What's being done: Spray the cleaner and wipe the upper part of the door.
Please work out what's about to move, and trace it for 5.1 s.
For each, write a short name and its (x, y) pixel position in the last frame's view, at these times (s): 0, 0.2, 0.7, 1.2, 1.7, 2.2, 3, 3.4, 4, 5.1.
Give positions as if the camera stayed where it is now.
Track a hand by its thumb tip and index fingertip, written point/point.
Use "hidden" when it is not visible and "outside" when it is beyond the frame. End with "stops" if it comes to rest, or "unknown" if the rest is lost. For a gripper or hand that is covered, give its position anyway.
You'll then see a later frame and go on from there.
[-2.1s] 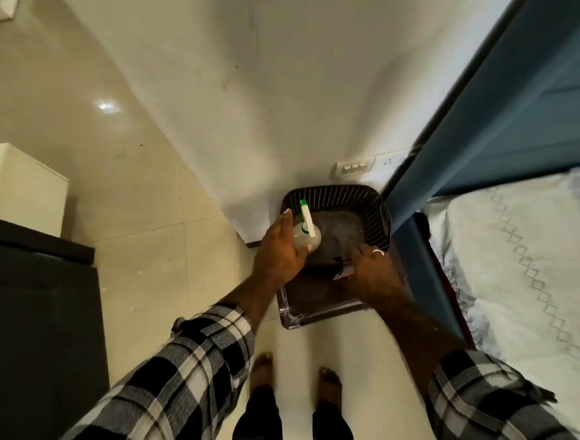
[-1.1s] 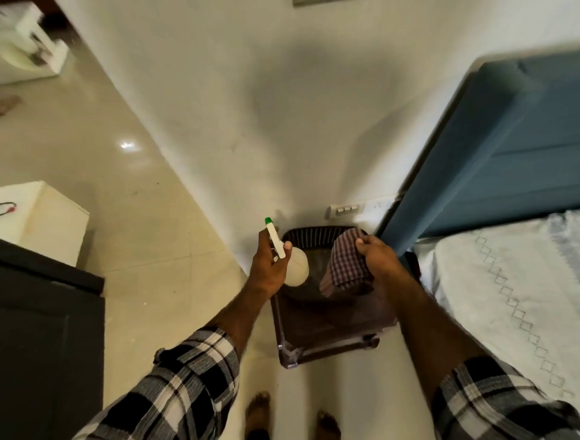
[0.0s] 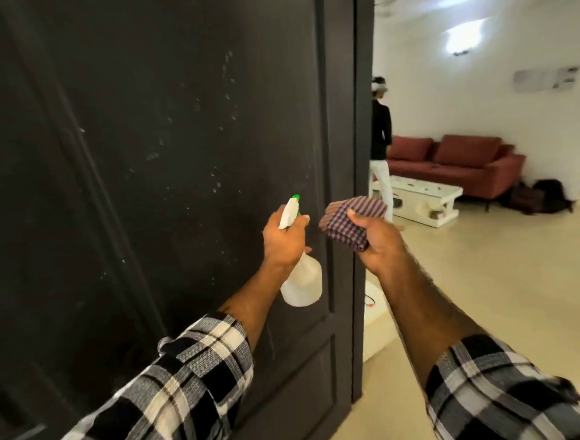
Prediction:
white spray bottle with green nozzle: (299, 265) (282, 181) (292, 30) (306, 7) outside outside outside outside outside outside
purple checkered cloth: (350, 221) (333, 133) outside outside outside outside outside outside outside outside
left hand: (303, 210)/(286, 199) (285, 121)/(269, 115) outside outside outside outside outside outside outside outside
right hand: (343, 208)/(347, 205) (326, 124)/(330, 119) outside outside outside outside outside outside outside outside

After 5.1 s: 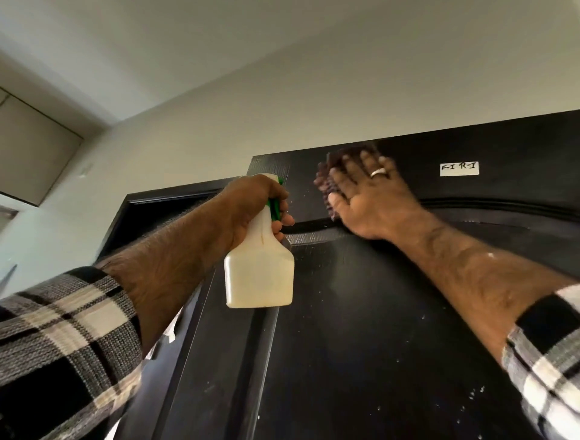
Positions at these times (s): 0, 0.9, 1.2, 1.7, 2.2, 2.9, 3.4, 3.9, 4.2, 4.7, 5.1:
white spray bottle with green nozzle: (259, 249) (208, 234) (207, 237) (193, 237) (178, 240) (190, 248) (234, 258) (276, 259) (288, 255) (413, 262) (530, 292)
purple checkered cloth: (348, 176) (334, 159) (262, 194) (250, 183) (252, 168) (247, 208) (313, 203) (388, 181) (352, 191) (525, 182) outside
left hand: (284, 199)/(286, 210) (224, 196)/(228, 205) (223, 200)/(226, 208) (207, 199)/(210, 206) (194, 200)/(197, 209) (211, 208)/(215, 215) (256, 214)/(257, 224) (301, 215)/(304, 225) (318, 211)/(320, 218) (460, 208)/(460, 220) outside
right hand: (332, 190)/(335, 161) (311, 168)/(330, 145) (251, 209)/(257, 181) (238, 200)/(246, 174) (238, 177)/(248, 155) (239, 226)/(242, 198) (316, 228)/(306, 192) (369, 209)/(368, 172) (346, 213)/(341, 181) (520, 208)/(510, 169) outside

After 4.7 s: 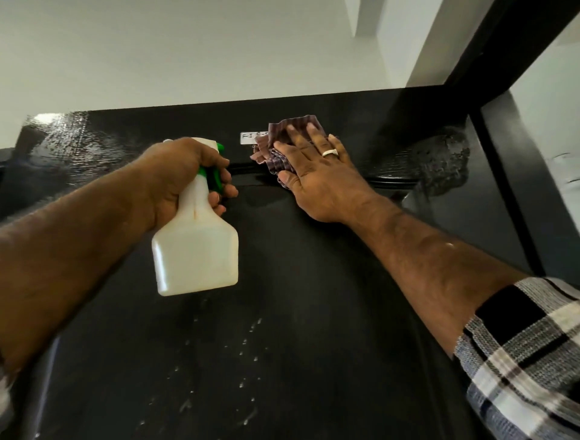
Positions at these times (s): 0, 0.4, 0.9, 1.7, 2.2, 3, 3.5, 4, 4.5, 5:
white spray bottle with green nozzle: (196, 226) (282, 237) (283, 259) (273, 358) (249, 349) (198, 360) (141, 351) (109, 353) (34, 383) outside
purple checkered cloth: (289, 149) (397, 162) (440, 157) (401, 262) (368, 208) (374, 284) (309, 293) (251, 313) (185, 302) (134, 252)
left hand: (232, 171)/(234, 182) (311, 182)/(314, 191) (310, 195)/(315, 207) (308, 264)/(312, 282) (283, 258)/(286, 275) (236, 259)/(239, 275) (185, 257)/(189, 274) (153, 257)/(156, 274) (97, 284)/(99, 299) (14, 277)/(14, 296)
right hand: (285, 171)/(281, 138) (396, 189)/(395, 152) (418, 167)/(430, 131) (403, 309)/(394, 256) (365, 250)/(367, 207) (380, 306)/(369, 256) (326, 332)/(302, 283) (273, 349)/(251, 301) (192, 352)/(175, 302) (125, 315)/(128, 263)

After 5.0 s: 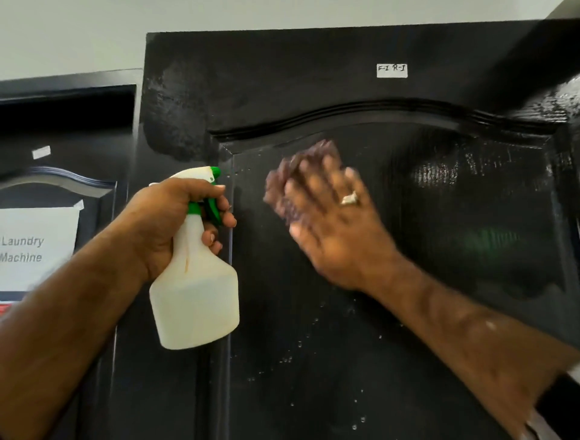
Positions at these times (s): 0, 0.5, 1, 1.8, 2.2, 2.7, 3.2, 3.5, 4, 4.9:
white spray bottle with green nozzle: (193, 268) (142, 274) (110, 281) (70, 288) (87, 274) (16, 298) outside (21, 319) (74, 319) (90, 314)
purple checkered cloth: (302, 181) (288, 149) (274, 148) (213, 230) (178, 169) (148, 164) (144, 151) (232, 216) (218, 231) (214, 243)
left hand: (225, 194)/(227, 210) (176, 200)/(179, 216) (147, 206)/(152, 224) (111, 208)/(115, 226) (117, 201)/(122, 218) (54, 217)/(62, 234) (39, 223)/(50, 241) (64, 228)/(77, 246) (121, 238)/(122, 252) (135, 237)/(134, 252)
right hand: (297, 235)/(293, 190) (270, 178)/(281, 136) (256, 181)/(261, 141) (211, 259)/(209, 211) (167, 227)/(169, 182) (142, 205)/(141, 163) (134, 203)/(140, 158) (221, 250)/(230, 203) (209, 269)/(220, 226) (206, 281)/(211, 234)

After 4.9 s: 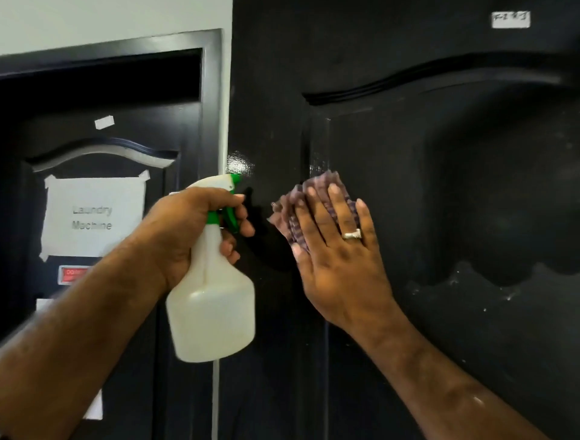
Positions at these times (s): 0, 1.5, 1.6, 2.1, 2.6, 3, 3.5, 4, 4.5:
white spray bottle with green nozzle: (210, 276) hidden hidden hidden hidden outside outside outside outside
purple checkered cloth: (311, 210) hidden hidden hidden hidden outside outside outside outside

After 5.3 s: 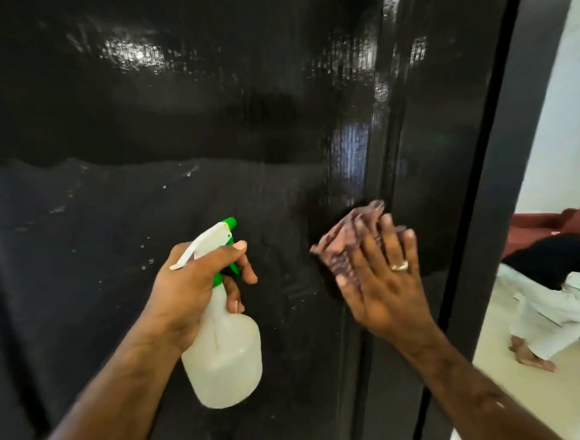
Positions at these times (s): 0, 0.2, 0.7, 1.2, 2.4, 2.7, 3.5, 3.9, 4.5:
white spray bottle with green nozzle: (218, 322) (206, 322) (209, 329) (186, 339) (37, 328) (6, 331) outside outside outside
purple checkered cloth: (352, 240) (351, 162) (348, 158) (304, 175) (181, 260) (203, 156) (147, 242) (58, 250) (27, 268)
left hand: (242, 245)/(243, 264) (228, 244)/(229, 263) (232, 253)/(231, 271) (209, 263)/(208, 280) (70, 245)/(75, 267) (45, 250)/(48, 271) outside outside outside
right hand: (341, 255)/(359, 213) (311, 196)/(349, 155) (319, 185)/(360, 143) (266, 220)/(287, 178) (192, 284)/(183, 243) (174, 186)/(202, 142) (143, 271)/(133, 229) (66, 288)/(42, 244) (45, 295)/(7, 256)

